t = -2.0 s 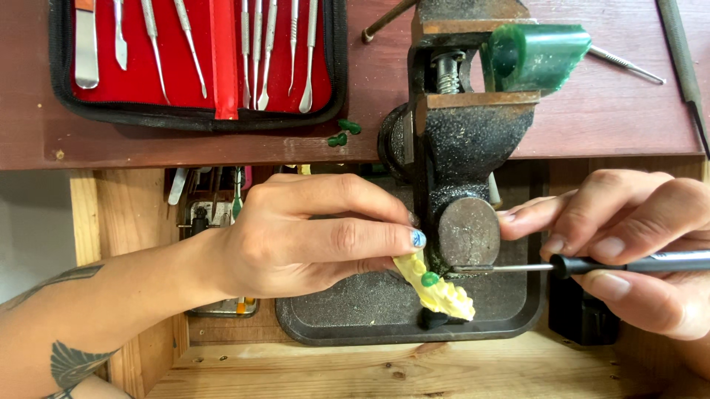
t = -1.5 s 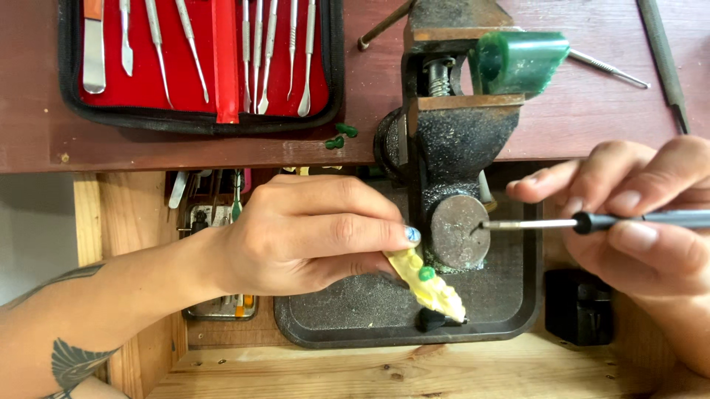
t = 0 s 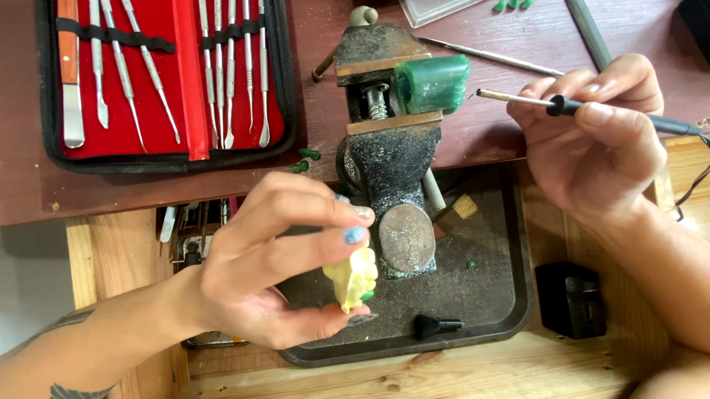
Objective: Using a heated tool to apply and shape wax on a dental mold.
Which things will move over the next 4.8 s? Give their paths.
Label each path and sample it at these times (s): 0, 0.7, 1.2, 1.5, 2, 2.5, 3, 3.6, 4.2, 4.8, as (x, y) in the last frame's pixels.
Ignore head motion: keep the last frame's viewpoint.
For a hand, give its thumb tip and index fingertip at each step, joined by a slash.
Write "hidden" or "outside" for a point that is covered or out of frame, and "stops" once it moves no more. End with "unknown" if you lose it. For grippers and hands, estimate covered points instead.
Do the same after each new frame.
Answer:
yellow dental mold: (352, 275) (366, 259) (365, 258) (366, 258) (365, 257) (365, 258) (365, 258) (366, 258) (358, 261) (350, 266)
heated wax pen: (575, 107) (568, 106) (568, 104) (568, 103) (568, 105) (568, 105) (567, 106) (569, 105) (577, 176) (513, 261)
left hand: (361, 307)/(354, 240) (370, 303)/(357, 236) (369, 305)/(358, 234) (372, 305)/(359, 236) (369, 307)/(358, 233) (369, 308)/(358, 234) (369, 308)/(358, 234) (370, 308)/(359, 234) (365, 321)/(351, 235) (370, 339)/(350, 235)
right hand: (586, 116)/(594, 101) (578, 112)/(586, 99) (577, 109)/(586, 100) (580, 111)/(588, 98) (580, 112)/(589, 100) (580, 111)/(588, 98) (579, 112)/(587, 100) (580, 111)/(588, 99) (605, 187)/(607, 164) (536, 271)/(529, 245)

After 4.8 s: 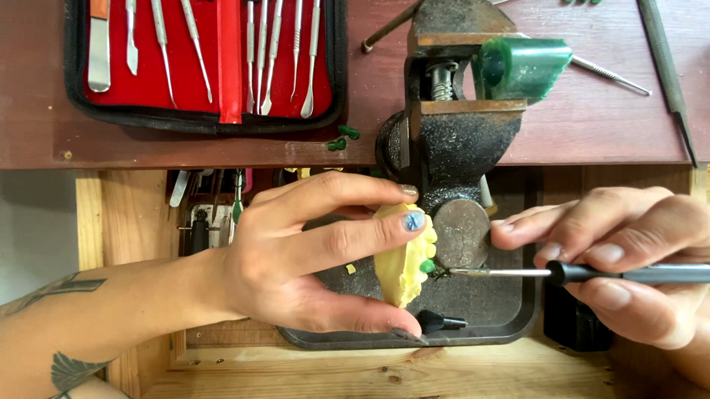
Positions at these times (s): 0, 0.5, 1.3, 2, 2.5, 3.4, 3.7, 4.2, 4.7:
right hand: (598, 286)/(605, 259) (596, 282)/(603, 255) (587, 293)/(616, 281) (587, 291)/(616, 281) (589, 286)/(608, 269) (592, 286)/(611, 268) (590, 285)/(610, 270) (596, 287)/(614, 265) (590, 287)/(610, 265)

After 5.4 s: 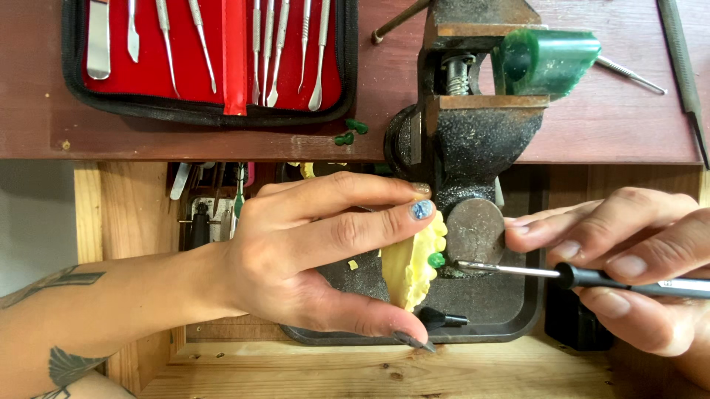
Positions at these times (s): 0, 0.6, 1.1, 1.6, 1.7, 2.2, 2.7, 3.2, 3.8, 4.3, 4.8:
left hand: (424, 346)/(423, 217) (422, 343)/(420, 219) (422, 343)/(420, 219) (422, 342)/(420, 217) (423, 344)/(420, 218) (421, 342)/(422, 219) (422, 340)/(420, 219) (420, 325)/(422, 229) stops

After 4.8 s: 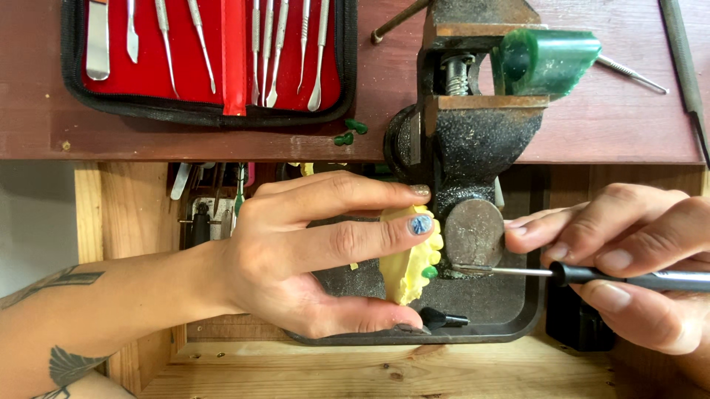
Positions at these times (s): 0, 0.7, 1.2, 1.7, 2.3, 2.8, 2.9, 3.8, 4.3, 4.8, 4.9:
yellow dental mold: (409, 257) (410, 257) (410, 256) (417, 262) (417, 263) (416, 263) (416, 263) (395, 278) (370, 252) (389, 254) (410, 263)
heated wax pen: (577, 275) (576, 273) (576, 274) (588, 275) (575, 280) (575, 279) (575, 279) (678, 122) (667, 109) stops
left hand: (417, 328)/(419, 229) (418, 328)/(419, 231) (417, 327)/(419, 231) (423, 322)/(422, 245) (422, 321)/(422, 245) (420, 321)/(423, 244) (420, 321)/(419, 244) (367, 322)/(411, 233) (290, 250)/(408, 206) (348, 291)/(402, 204) (388, 331)/(414, 217)
right hand: (598, 286)/(613, 265) (598, 284)/(614, 263) (597, 288)/(612, 263) (622, 285)/(624, 258) (602, 289)/(610, 263) (602, 289)/(610, 264) (603, 289)/(610, 264) (695, 125)/(706, 116) (683, 115)/(688, 109) (682, 119)/(696, 104) (687, 119)/(700, 105)

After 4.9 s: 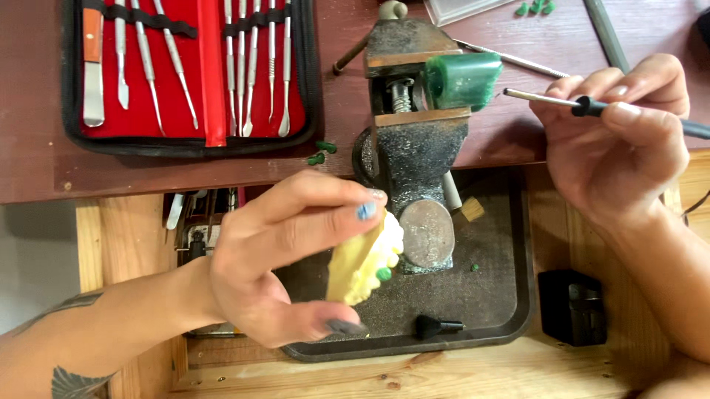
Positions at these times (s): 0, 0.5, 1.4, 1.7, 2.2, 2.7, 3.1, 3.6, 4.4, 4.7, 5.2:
yellow dental mold: (365, 257) (380, 260) stops
heated wax pen: (598, 109) (588, 110) (586, 109) (587, 109) (586, 108) (587, 109) (586, 108) (595, 229) (587, 259) (635, 143) (620, 127)
left hand: (350, 319)/(365, 217) (378, 330)/(379, 237) (385, 325)/(380, 234) (384, 325)/(380, 234) (384, 323)/(380, 233) (384, 322)/(380, 233) (384, 322)/(380, 233) (382, 326)/(378, 236) stops
right hand: (612, 114)/(621, 101) (602, 118)/(613, 105) (598, 117)/(614, 102) (599, 117)/(616, 103) (596, 115)/(613, 104) (596, 115)/(616, 103) (597, 114)/(614, 102) (613, 249)/(633, 221) (606, 274)/(571, 241) (664, 154)/(668, 133) (648, 138)/(662, 120)

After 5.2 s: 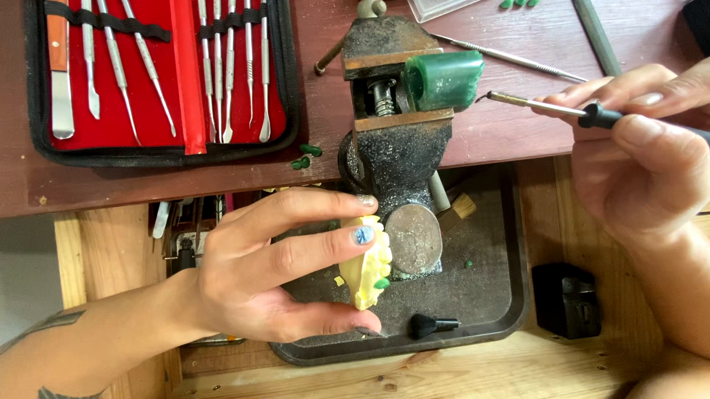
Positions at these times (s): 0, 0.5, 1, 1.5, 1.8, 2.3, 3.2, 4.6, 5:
heated wax pen: (607, 119) (597, 122) (598, 121) (598, 122) (598, 122) (600, 122) (599, 124) (521, 270) (526, 273)
right hand: (635, 129)/(648, 110) (625, 135)/(638, 116) (626, 134)/(639, 116) (625, 134)/(638, 116) (627, 137)/(638, 118) (626, 134)/(643, 115) (626, 137)/(639, 118) (549, 283)/(538, 259) (553, 282)/(545, 260)

